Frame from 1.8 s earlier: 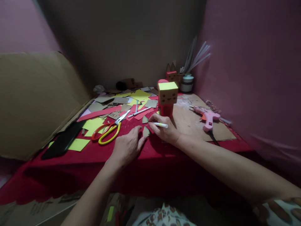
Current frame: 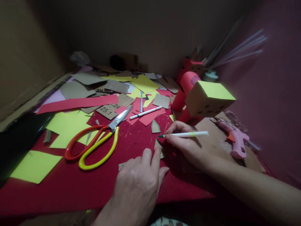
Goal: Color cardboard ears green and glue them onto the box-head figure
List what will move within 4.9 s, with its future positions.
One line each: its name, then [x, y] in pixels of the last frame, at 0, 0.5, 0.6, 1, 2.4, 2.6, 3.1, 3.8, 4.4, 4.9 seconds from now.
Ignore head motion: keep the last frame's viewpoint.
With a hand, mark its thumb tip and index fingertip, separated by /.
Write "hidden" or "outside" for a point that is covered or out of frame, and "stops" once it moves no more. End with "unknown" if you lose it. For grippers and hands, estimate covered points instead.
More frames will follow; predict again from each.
white marker with green tip: [184, 134] [184, 143] [184, 143] [184, 144] [183, 142] [184, 143] [184, 143] [186, 142] [186, 147] [185, 147]
right hand: [165, 137]/[169, 137] [164, 141]/[167, 142] [164, 141]/[167, 142] [164, 143]/[167, 145] [165, 142]/[166, 142] [164, 143]/[166, 145] [164, 142]/[166, 144] [164, 140]/[166, 140] [165, 143]/[167, 146] [165, 144]/[165, 143]

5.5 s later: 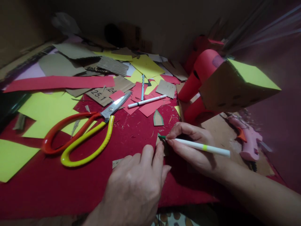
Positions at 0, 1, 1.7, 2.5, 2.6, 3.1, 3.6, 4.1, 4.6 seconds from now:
white marker with green tip: [195, 146] [196, 145] [200, 141] [196, 143] [197, 144] [199, 143] [196, 142] [202, 144] [199, 144]

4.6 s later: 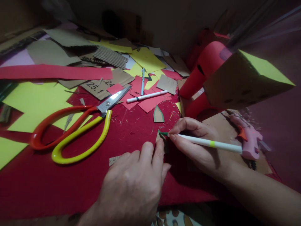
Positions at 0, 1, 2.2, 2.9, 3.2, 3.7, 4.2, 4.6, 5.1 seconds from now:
white marker with green tip: [201, 142] [199, 143] [199, 147] [200, 149] [200, 147] [200, 147] [201, 148] [201, 150] [201, 147]
left hand: [161, 159]/[160, 138] [161, 159]/[160, 140] [160, 161]/[161, 143] stops
right hand: [172, 136]/[174, 138] [170, 139]/[171, 140] [170, 142]/[171, 143] [172, 145]/[171, 146] [172, 142]/[171, 142] [172, 143]/[170, 142] [173, 143]/[172, 143] [172, 144]/[171, 146] [173, 141]/[172, 142]

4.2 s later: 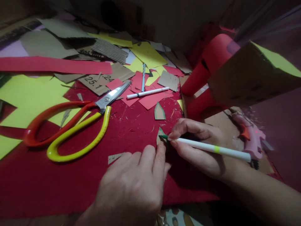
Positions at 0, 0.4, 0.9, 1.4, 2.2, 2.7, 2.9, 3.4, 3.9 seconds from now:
white marker with green tip: [205, 147] [205, 149] [204, 145] [211, 144] [210, 146] [205, 145] [208, 146] stops
right hand: [175, 141]/[174, 142] [174, 142]/[173, 144] [175, 139]/[174, 140] [176, 135]/[176, 135] [178, 139]/[178, 140] [175, 139]/[174, 139] [177, 138]/[176, 140] stops

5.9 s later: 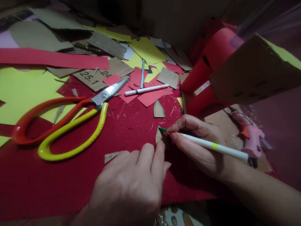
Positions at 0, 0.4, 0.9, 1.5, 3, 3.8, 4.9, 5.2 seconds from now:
white marker with green tip: [204, 143] [205, 148] [205, 149] [206, 147] [207, 152] [208, 145] stops
left hand: [163, 159]/[162, 140] [162, 162]/[159, 143] [163, 165]/[162, 145] stops
right hand: [173, 135]/[171, 136] [171, 141]/[170, 143] [172, 142]/[169, 145] [171, 141]/[173, 144] [175, 144]/[172, 146] [176, 137]/[172, 137] [170, 141]/[170, 142] [172, 137]/[173, 138]

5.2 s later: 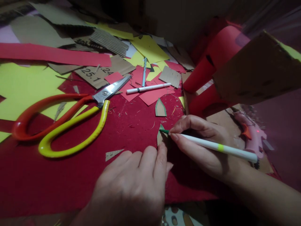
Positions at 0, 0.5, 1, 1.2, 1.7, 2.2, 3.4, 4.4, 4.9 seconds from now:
right hand: [174, 136]/[176, 137] [173, 137]/[174, 139] [175, 133]/[178, 136] [175, 138]/[177, 140] [172, 141]/[175, 144] [173, 141]/[176, 144] [173, 146]/[176, 150] [173, 145]/[175, 147] [174, 147]/[177, 150]

